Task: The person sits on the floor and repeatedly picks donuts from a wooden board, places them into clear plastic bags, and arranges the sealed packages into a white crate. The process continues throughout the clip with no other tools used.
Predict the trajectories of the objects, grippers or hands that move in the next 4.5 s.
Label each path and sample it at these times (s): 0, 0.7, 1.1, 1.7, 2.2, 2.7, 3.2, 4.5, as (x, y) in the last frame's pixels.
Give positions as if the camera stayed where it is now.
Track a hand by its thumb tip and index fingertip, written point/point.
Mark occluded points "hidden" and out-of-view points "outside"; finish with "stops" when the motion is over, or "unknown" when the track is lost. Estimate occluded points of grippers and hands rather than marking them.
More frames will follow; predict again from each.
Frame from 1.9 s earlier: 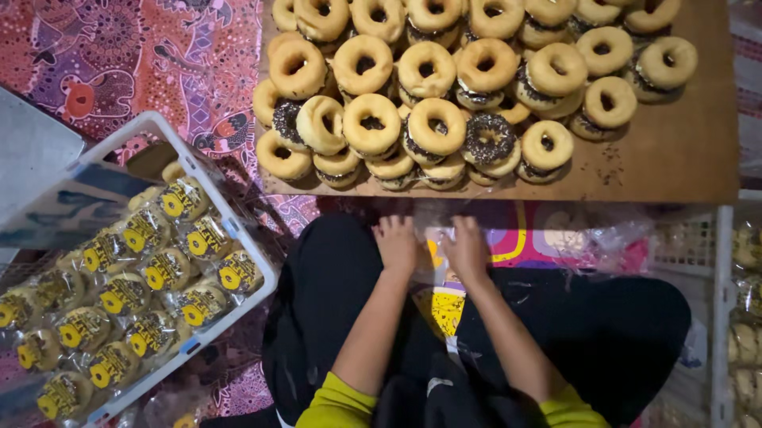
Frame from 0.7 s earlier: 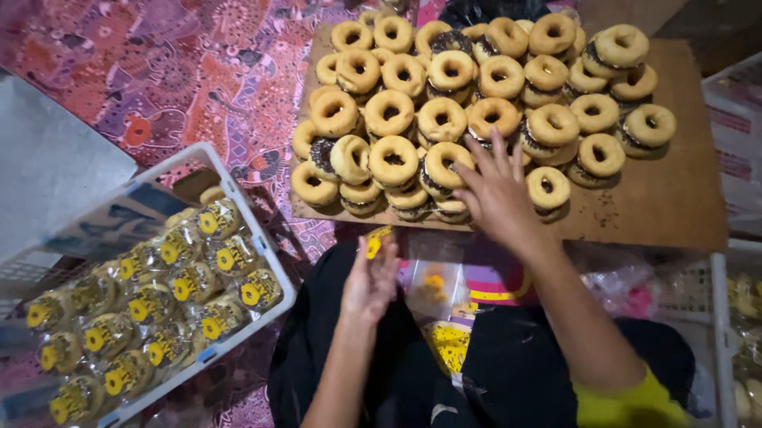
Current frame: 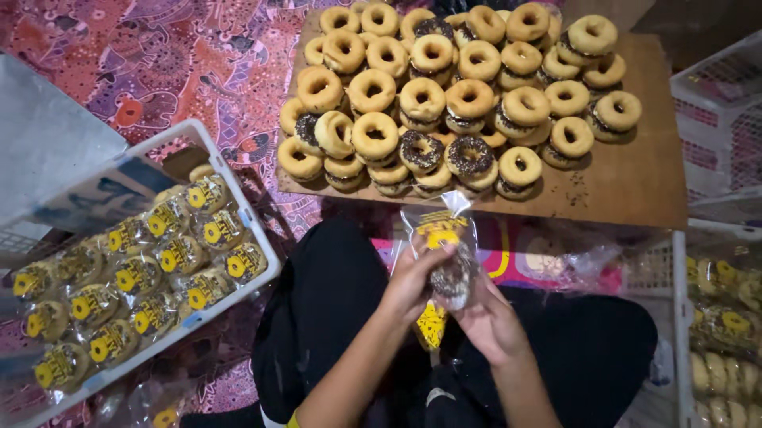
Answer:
chocolate sprinkle donut: (451, 273) (470, 334) (448, 338) (426, 339) (332, 275) (479, 241) stops
chocolate sprinkle donut: (469, 156) (469, 156) (469, 156) (469, 156) (469, 156) (469, 156) (469, 156) (426, 245)
clear bag with yellow label: (443, 246) (468, 329) (448, 334) (425, 335) (332, 273) (479, 240) stops
clear bag with yellow label: hidden (409, 262) (409, 262) (409, 262) (409, 262) (409, 262) (414, 260) (422, 237)
left hand: (449, 248)/(450, 229) (464, 304)/(475, 304) (446, 311)/(458, 314) (418, 300)/(438, 290) (323, 293)/(317, 298) (410, 262)/(403, 242) (407, 248)/(400, 230) (426, 235)/(428, 228)
right hand: (476, 283)/(462, 259) (484, 319)/(479, 297) (482, 336)/(480, 310) (420, 356)/(418, 337) (365, 281)/(362, 288) (484, 242)/(495, 241) (406, 242)/(411, 247) (452, 278)/(501, 229)

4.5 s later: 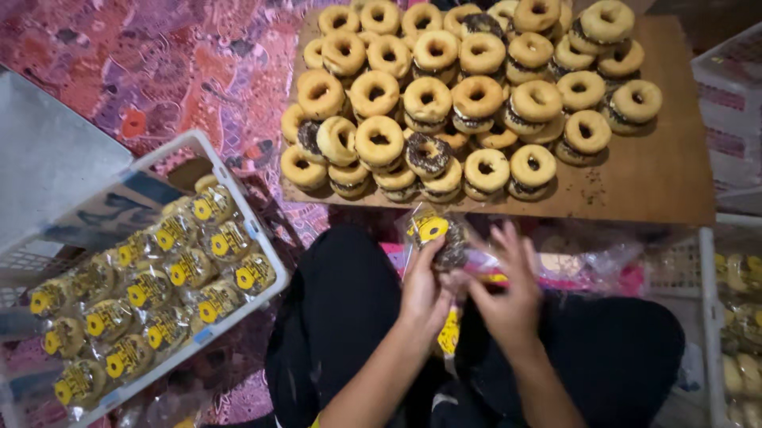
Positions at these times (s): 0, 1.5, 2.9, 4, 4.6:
chocolate sprinkle donut: (438, 244) (359, 249) (507, 239) stops
chocolate sprinkle donut: (379, 139) (379, 139) (379, 139) (459, 253) (478, 347)
clear bag with yellow label: (433, 235) (359, 250) (507, 239) stops
clear bag with yellow label: hidden (426, 254) (358, 246) (452, 241) (485, 335)
left hand: (438, 233)/(441, 227) (347, 292)/(342, 293) (349, 231)/(372, 225) (460, 241)/(469, 237) (469, 315)/(470, 309)
right hand: (464, 277)/(513, 227) (396, 283)/(391, 278) (395, 285)/(389, 258) (482, 272)/(507, 234) (516, 282)/(523, 270)

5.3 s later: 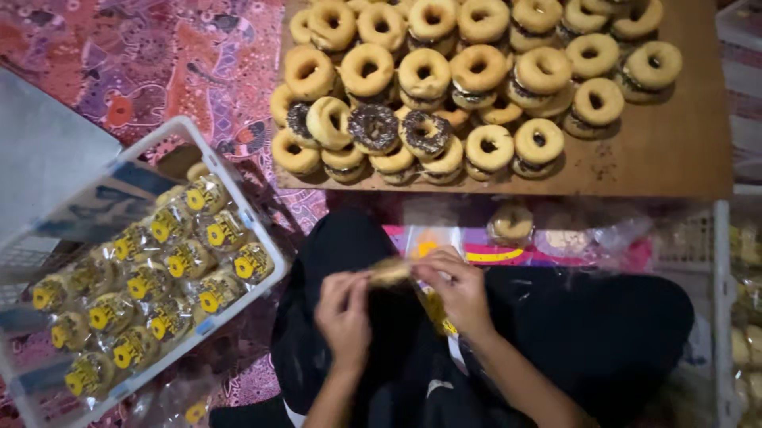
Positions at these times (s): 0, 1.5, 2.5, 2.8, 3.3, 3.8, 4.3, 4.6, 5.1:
chocolate sprinkle donut: (391, 272) outside outside hidden hidden hidden hidden hidden hidden
chocolate sprinkle donut: (425, 132) (425, 132) (425, 132) (425, 132) (425, 132) (425, 132) (436, 242) (452, 243) (484, 335)
clear bag with yellow label: (391, 272) outside outside hidden hidden hidden hidden hidden hidden
clear bag with yellow label: (430, 244) (430, 244) (430, 244) (430, 244) (435, 263) (362, 230) (420, 229) (444, 239) (484, 326)
left hand: (362, 284)/(364, 280) (534, 327)/(554, 347) (422, 304)/(432, 303) (420, 264)/(415, 246) (422, 257)/(424, 231) (339, 216)/(362, 208) (382, 217)/(411, 207) (453, 240)/(451, 230) (475, 281)/(497, 279)
right hand: (421, 280)/(419, 275) outside outside (709, 357)/(712, 341) (427, 245)/(433, 238) (421, 199)/(452, 156) (449, 273)/(508, 212) (484, 277)/(508, 247) (512, 305)/(504, 286)

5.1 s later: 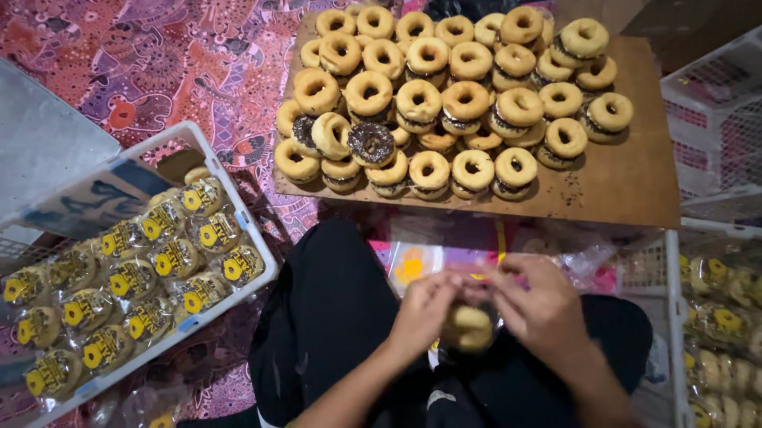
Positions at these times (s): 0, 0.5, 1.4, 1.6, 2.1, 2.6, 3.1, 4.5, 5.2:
chocolate sprinkle donut: (468, 327) (455, 357) (334, 262) (354, 280) (476, 238) stops
chocolate sprinkle donut: (370, 143) (370, 143) (370, 143) (370, 143) (370, 143) (370, 143) (399, 196) hidden (350, 296)
clear bag with yellow label: (468, 319) (455, 351) (334, 262) (354, 280) (476, 238) stops
clear bag with yellow label: (413, 264) (413, 264) (413, 264) (413, 264) (405, 257) (375, 241) (342, 207) hidden (349, 295)
left hand: (460, 279)/(479, 279) (457, 314)/(460, 310) (316, 286)/(313, 283) (338, 302)/(341, 292) (401, 262)/(395, 238) (357, 230)/(363, 225) (315, 199)/(341, 187) (449, 343)/(451, 344) (334, 309)/(328, 297)
right hand: (492, 301)/(486, 283) (470, 326)/(470, 305) (372, 276)/(371, 274) (374, 296)/(377, 280) (411, 245)/(418, 243) (383, 284)/(379, 247) (390, 224)/(446, 150) (474, 321)/(466, 279) (369, 298)/(372, 295)

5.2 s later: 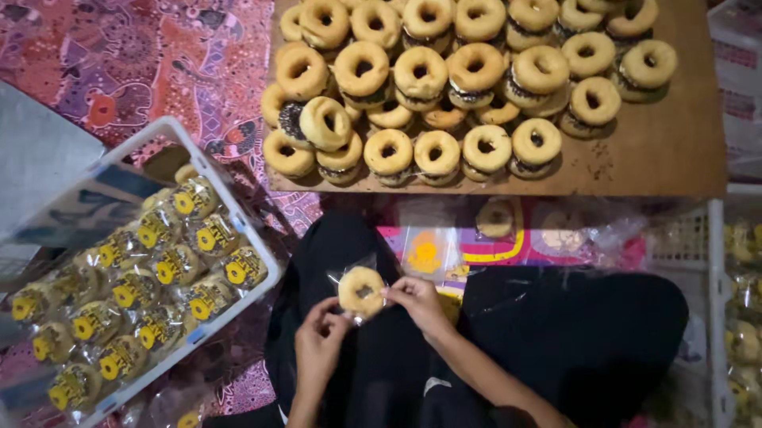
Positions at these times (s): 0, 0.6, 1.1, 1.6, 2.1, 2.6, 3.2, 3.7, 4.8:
chocolate sprinkle donut: (362, 291) (500, 212) (500, 212) (500, 212) (500, 212) (500, 212) (500, 212) (500, 212) hidden
chocolate sprinkle donut: (325, 124) (325, 124) (325, 124) (376, 191) (427, 223) (453, 305) (457, 331) (369, 273) outside
clear bag with yellow label: (361, 290) (500, 212) (500, 212) (500, 212) (500, 212) (500, 212) (500, 212) (500, 212) hidden
clear bag with yellow label: (425, 252) (420, 244) (355, 211) (318, 180) (416, 212) (453, 297) (452, 323) (369, 272) outside
left hand: (346, 306)/(339, 294) (415, 239)/(410, 209) (331, 213)/(356, 209) (296, 183)/(317, 172) (423, 215)/(426, 198) (440, 259)/(454, 259) (423, 276)/(460, 270) (354, 291)/(348, 280) (516, 325)/(533, 336)
right hand: (383, 289)/(386, 286) (425, 229)/(427, 218) (371, 265)/(356, 231) (407, 198)/(382, 179) (443, 250)/(457, 206) (481, 274)/(472, 254) (448, 329)/(449, 317) (396, 270)/(392, 268) outside

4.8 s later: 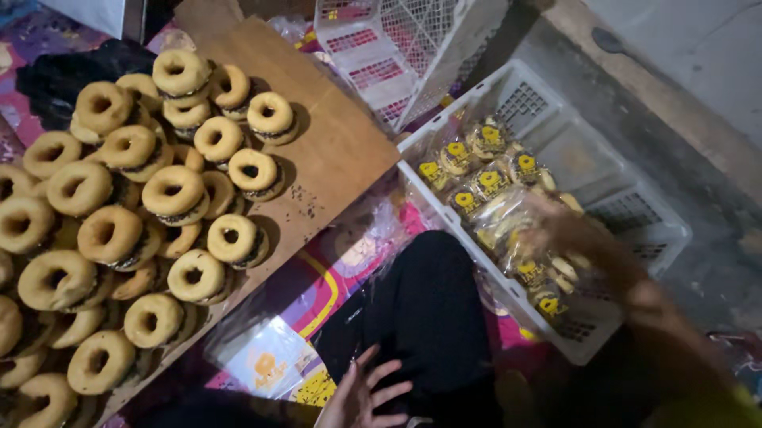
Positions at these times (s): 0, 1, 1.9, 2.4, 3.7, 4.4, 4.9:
chocolate sprinkle donut: (524, 226) (583, 223) (539, 154) hidden hidden hidden hidden
chocolate sprinkle donut: outside outside outside outside (115, 414) (201, 335) (273, 395)
clear bag with yellow label: (524, 226) (583, 223) (537, 152) hidden hidden hidden hidden
clear bag with yellow label: (264, 361) (264, 361) (264, 361) (264, 361) outside (148, 388) outside
left hand: (351, 362)/(380, 345) (287, 382)/(307, 364) (257, 409)/(273, 387) (250, 358)/(222, 343) outside (161, 393)/(169, 367) outside/(213, 406)
right hand: (518, 220)/(525, 176) (571, 224)/(569, 223) (526, 165)/(536, 141) (261, 323)/(248, 322) outside/(17, 409) outside/(137, 380) (218, 412)/(193, 406)

